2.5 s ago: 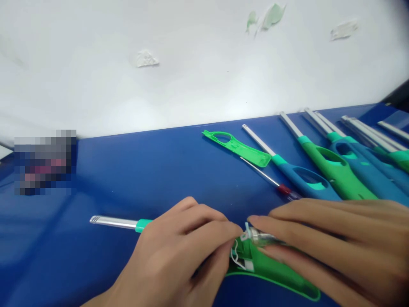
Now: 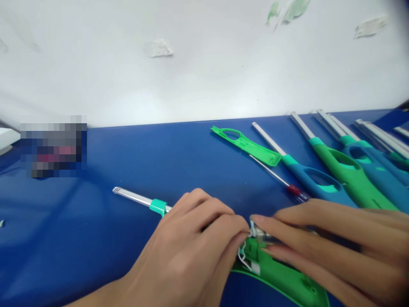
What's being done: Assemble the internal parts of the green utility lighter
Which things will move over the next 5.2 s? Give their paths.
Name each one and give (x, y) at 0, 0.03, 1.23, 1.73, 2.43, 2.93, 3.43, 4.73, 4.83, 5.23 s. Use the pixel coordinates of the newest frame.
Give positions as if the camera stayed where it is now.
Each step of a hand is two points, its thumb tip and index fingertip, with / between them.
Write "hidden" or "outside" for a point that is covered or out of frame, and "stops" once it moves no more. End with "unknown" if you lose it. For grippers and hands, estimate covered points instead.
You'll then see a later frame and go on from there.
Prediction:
clear plastic fuel tank: (276, 239) (276, 239) (280, 234) (279, 233) (284, 236) (283, 232) (282, 233) stops
left hand: (232, 216)/(244, 238) (230, 215)/(244, 238) (237, 221)/(247, 239) (264, 224)/(260, 227) (251, 225)/(246, 239) (230, 214)/(246, 235) (231, 217)/(244, 242) (283, 219)/(269, 217) (296, 215)/(277, 211) (294, 218)/(277, 213)
right hand: (276, 261)/(247, 234) (277, 262)/(247, 233) (288, 253)/(248, 227) (291, 251)/(254, 226) (282, 292)/(266, 246) (290, 266)/(267, 235) (292, 253)/(258, 227) (284, 286)/(263, 250) (282, 269)/(254, 240) (280, 262)/(251, 230)

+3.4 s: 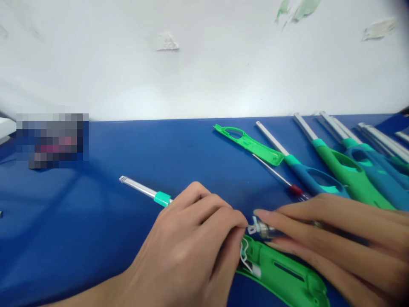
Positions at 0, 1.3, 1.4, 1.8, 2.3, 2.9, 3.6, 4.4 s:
open green utility lighter body with metal nozzle: (242, 253) (241, 254) (241, 254) (240, 254) (230, 249) (232, 246) (230, 245) (235, 243)
clear plastic fuel tank: (281, 232) (280, 234) (280, 234) (279, 233) (279, 239) (278, 240) (276, 253) (278, 248)
left hand: (231, 215)/(243, 240) (284, 218)/(270, 215) (297, 214)/(278, 210) (296, 217)/(278, 212) (231, 222)/(245, 243) (217, 227)/(252, 226) (220, 235)/(232, 249) (237, 233)/(238, 234)
right hand: (290, 253)/(258, 226) (282, 284)/(262, 249) (279, 267)/(253, 238) (278, 261)/(251, 228) (282, 285)/(268, 251) (294, 248)/(248, 235) (272, 268)/(261, 241) (293, 244)/(254, 235)

